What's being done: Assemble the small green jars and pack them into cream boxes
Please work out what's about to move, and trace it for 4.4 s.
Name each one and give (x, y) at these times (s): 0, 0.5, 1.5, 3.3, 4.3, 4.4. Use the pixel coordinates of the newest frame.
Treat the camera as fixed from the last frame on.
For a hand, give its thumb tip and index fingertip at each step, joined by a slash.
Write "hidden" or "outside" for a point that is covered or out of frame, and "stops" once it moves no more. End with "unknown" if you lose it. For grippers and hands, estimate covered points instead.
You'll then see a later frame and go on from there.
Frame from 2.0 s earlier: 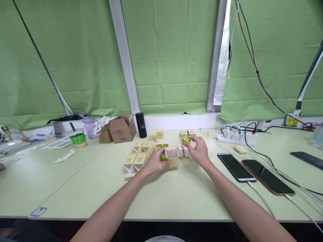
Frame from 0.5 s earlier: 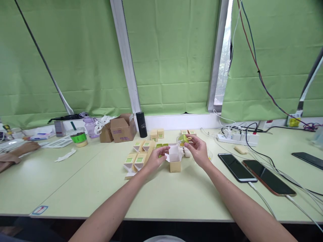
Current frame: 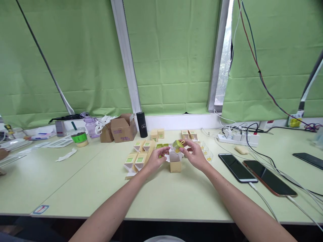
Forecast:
small green jar: (177, 146) (178, 149) (175, 155) (175, 160) stops
left hand: (167, 159)/(171, 148) (166, 160)/(171, 148) (166, 160)/(171, 148) (166, 158)/(170, 149) (174, 157)/(170, 150) (174, 157)/(170, 150)
right hand: (179, 147)/(177, 142) (178, 150)/(177, 146) (175, 157)/(176, 155) (184, 151)/(181, 147) (183, 157)/(181, 148) (183, 157)/(181, 148)

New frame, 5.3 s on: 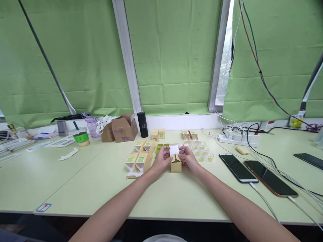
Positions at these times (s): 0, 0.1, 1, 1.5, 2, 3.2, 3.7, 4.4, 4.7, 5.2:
left hand: (175, 158)/(170, 150) (175, 159)/(170, 150) (174, 158)/(171, 153) (175, 158)/(172, 155) (173, 154)/(173, 155) (174, 160)/(173, 155) (173, 156)/(173, 152) (168, 154)/(169, 153) (174, 158)/(175, 152) (174, 161)/(181, 150)
right hand: (178, 156)/(180, 150) (178, 156)/(180, 150) (178, 156)/(178, 151) (178, 153)/(178, 151) (179, 159)/(179, 158) (179, 164)/(182, 164) (182, 161)/(179, 153) (188, 155)/(181, 147) (190, 152)/(184, 146) (189, 152)/(184, 145)

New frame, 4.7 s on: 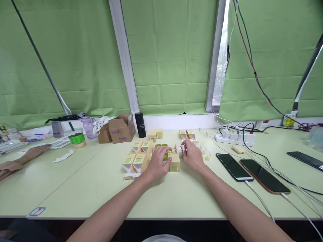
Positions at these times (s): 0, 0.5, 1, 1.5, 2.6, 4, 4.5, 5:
cream cardboard box: (175, 163) (175, 162) (163, 130) hidden hidden (159, 137) stops
green jar shell: hidden hidden (165, 157) (165, 157) (165, 157) (165, 157) (166, 158) (172, 154)
left hand: (171, 158)/(173, 153) (172, 162)/(179, 150) (162, 135)/(165, 126) (161, 140)/(163, 134) (165, 143)/(164, 137) (163, 159)/(162, 161) (160, 161)/(163, 164) (168, 158)/(170, 160)
right hand: (187, 152)/(182, 146) (187, 152)/(182, 145) (183, 153)/(178, 146) (180, 154)/(176, 148) (179, 155)/(175, 150) (176, 160)/(176, 161) (176, 161)/(173, 157) (174, 159)/(172, 151)

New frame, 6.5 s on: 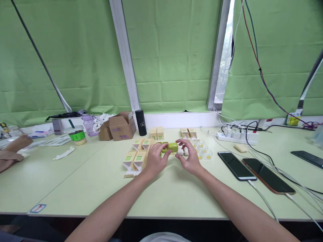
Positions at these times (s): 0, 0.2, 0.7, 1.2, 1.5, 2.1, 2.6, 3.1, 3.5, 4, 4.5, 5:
green jar shell: (173, 147) (173, 148) (173, 148) (174, 147) (173, 149) (167, 144) (168, 144) (168, 144) (168, 145) (170, 146) stops
small gold jar fitting: hidden hidden hidden hidden hidden hidden hidden (176, 152) (177, 147) stops
left hand: (171, 149)/(169, 146) (171, 149)/(169, 148) (168, 148)/(169, 149) (167, 150)/(170, 143) (169, 153)/(173, 143) (169, 149)/(167, 139) (170, 149)/(166, 139) (171, 150)/(165, 140) (171, 150)/(166, 141) (172, 151)/(167, 143) stops
right hand: (177, 154)/(177, 143) (177, 154)/(176, 143) (177, 153)/(176, 144) (176, 151)/(176, 144) (175, 152)/(175, 146) (179, 158)/(172, 154) (180, 161)/(174, 159) (180, 152)/(176, 152) (178, 146)/(176, 145) (181, 142)/(180, 146) (180, 144)/(180, 143) (177, 147)/(178, 145)

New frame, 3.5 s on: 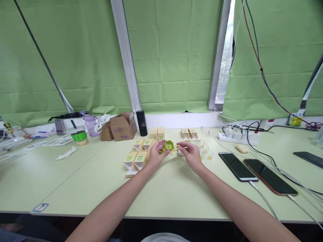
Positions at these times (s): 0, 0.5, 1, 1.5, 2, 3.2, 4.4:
green jar shell: (169, 145) (170, 147) (171, 147) (171, 148) (171, 149) (172, 152) (175, 148)
left hand: (172, 150)/(167, 142) (173, 151)/(168, 143) (173, 152)/(168, 143) (173, 152)/(169, 144) (174, 155)/(171, 145) (174, 157)/(173, 147) (170, 150)/(170, 146)
right hand: (178, 146)/(177, 145) (181, 143)/(180, 147) (180, 145)/(180, 143) (177, 147)/(178, 145) (177, 150)/(174, 149) (177, 151)/(174, 152) (177, 154)/(175, 144)

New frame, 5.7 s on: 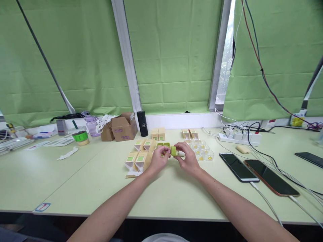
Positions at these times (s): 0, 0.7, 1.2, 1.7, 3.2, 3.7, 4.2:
left hand: (172, 150)/(170, 153) (171, 150)/(170, 152) (170, 149)/(169, 152) (166, 149)/(167, 147) (173, 154)/(172, 146) (172, 153)/(172, 145) (167, 152)/(169, 143)
right hand: (177, 155)/(174, 147) (176, 155)/(174, 147) (177, 155)/(175, 146) (178, 154)/(175, 144) (177, 154)/(171, 152) (177, 154)/(171, 151) (178, 149)/(177, 148)

